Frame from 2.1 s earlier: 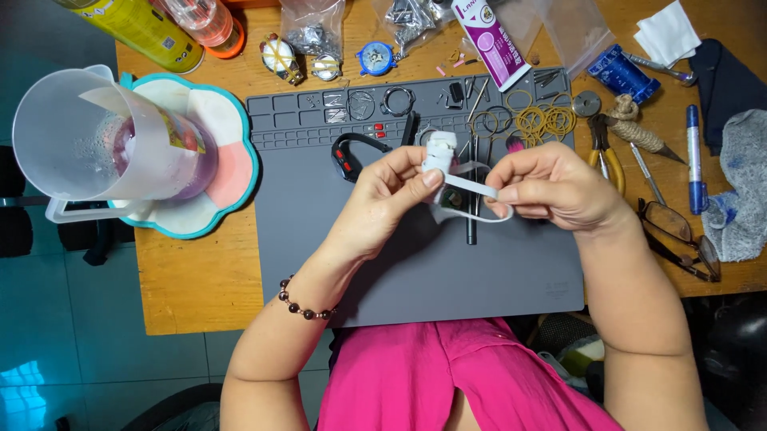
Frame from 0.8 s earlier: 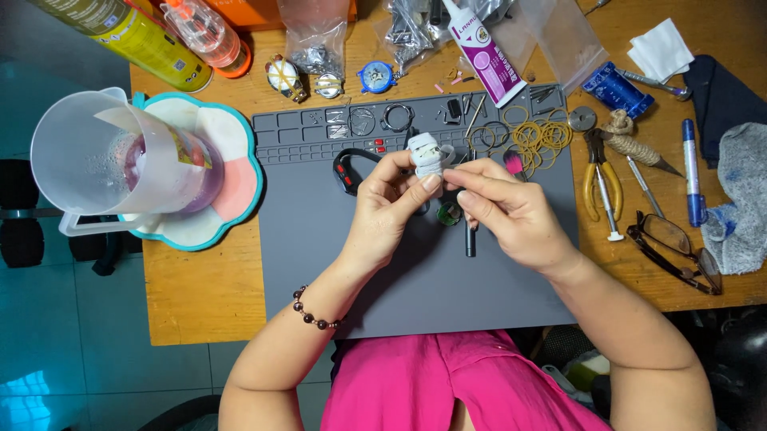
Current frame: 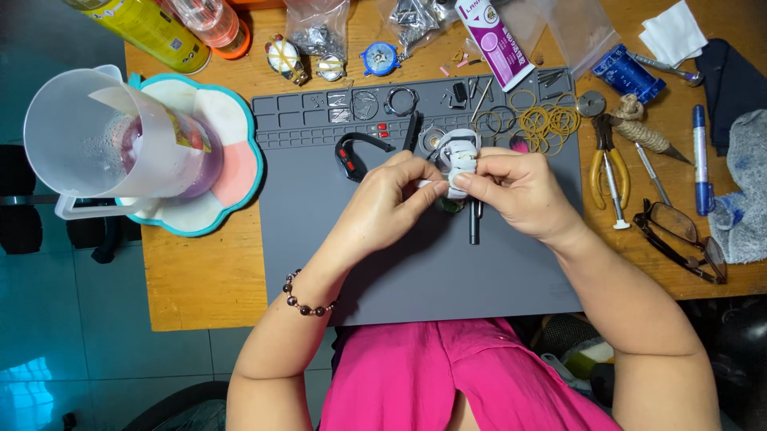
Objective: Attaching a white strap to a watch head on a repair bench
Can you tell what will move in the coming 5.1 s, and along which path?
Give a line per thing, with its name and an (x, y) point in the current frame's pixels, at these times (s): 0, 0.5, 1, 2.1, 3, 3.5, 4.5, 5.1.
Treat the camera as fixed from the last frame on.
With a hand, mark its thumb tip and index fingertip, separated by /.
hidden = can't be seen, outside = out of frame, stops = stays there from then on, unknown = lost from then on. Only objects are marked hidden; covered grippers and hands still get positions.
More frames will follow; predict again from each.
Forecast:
white watch wrapped with white strap: (459, 159) (454, 150) (443, 156) (444, 166) (449, 154) (466, 157) (460, 122) (473, 139)
left hand: (441, 185)/(441, 184) (456, 194)/(456, 207) (438, 178)/(439, 191) (434, 126)/(457, 140) (463, 108)/(480, 97) (495, 137)/(486, 145) (477, 146)/(468, 137) (476, 112)/(479, 119)
right hand: (453, 173)/(460, 189) (454, 174)/(455, 190) (446, 178)/(438, 176) (498, 125)/(483, 123) (518, 108)/(511, 94) (501, 91)/(494, 70) (526, 123)/(502, 101) (502, 116)/(497, 104)

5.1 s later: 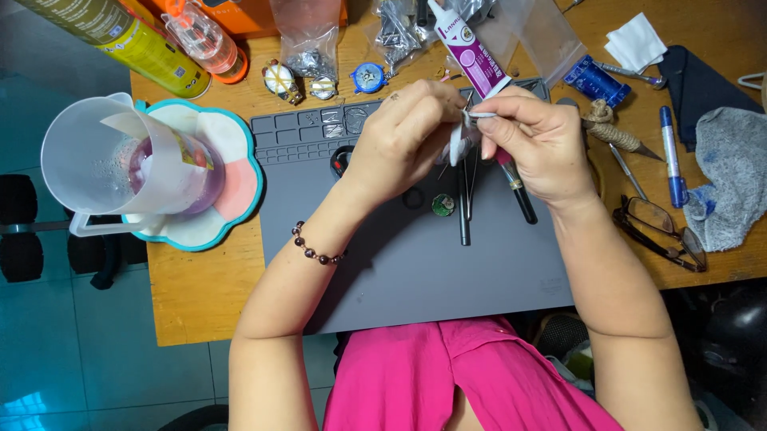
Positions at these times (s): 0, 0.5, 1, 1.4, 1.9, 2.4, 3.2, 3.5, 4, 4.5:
white watch wrapped with white strap: (455, 141) (460, 116) (467, 149) (463, 144) (445, 139) (430, 128) (452, 138) (456, 138) (450, 138) (454, 142)
left hand: (455, 117)/(458, 122) (427, 129)/(410, 128) (417, 131)/(438, 162) (456, 165)/(461, 168) (452, 162)/(455, 159) (439, 150)/(441, 154) (444, 159)/(435, 179) (445, 162)/(445, 161) (452, 163)/(450, 161) (454, 166)/(446, 168)
right hand: (481, 121)/(475, 111) (529, 86)/(527, 89) (514, 105)/(502, 115) (484, 130)/(479, 124) (466, 154)/(461, 144) (463, 147)/(459, 151) (487, 156)/(492, 164) (484, 143)/(488, 153) (471, 142)/(466, 146) (473, 148)/(474, 119)

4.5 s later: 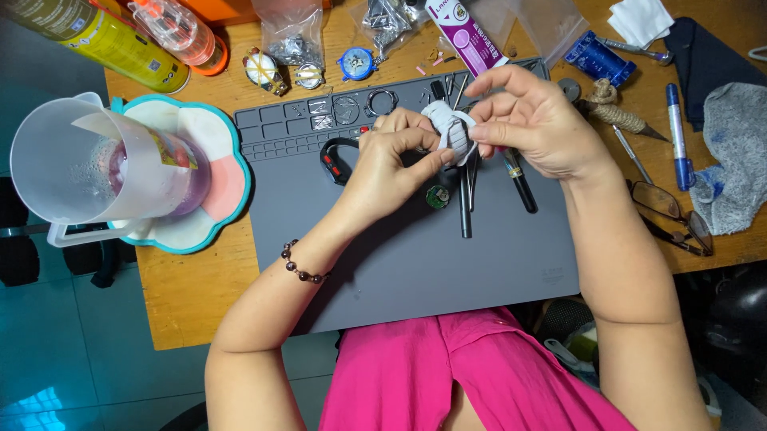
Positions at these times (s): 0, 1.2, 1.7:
white watch wrapped with white strap: (449, 132) (446, 151) (446, 152)
left hand: (450, 157)/(442, 160) (448, 133)/(460, 126) (454, 141)/(458, 134)
right hand: (470, 137)/(470, 106) (457, 131)/(454, 121) (461, 135)/(461, 132)

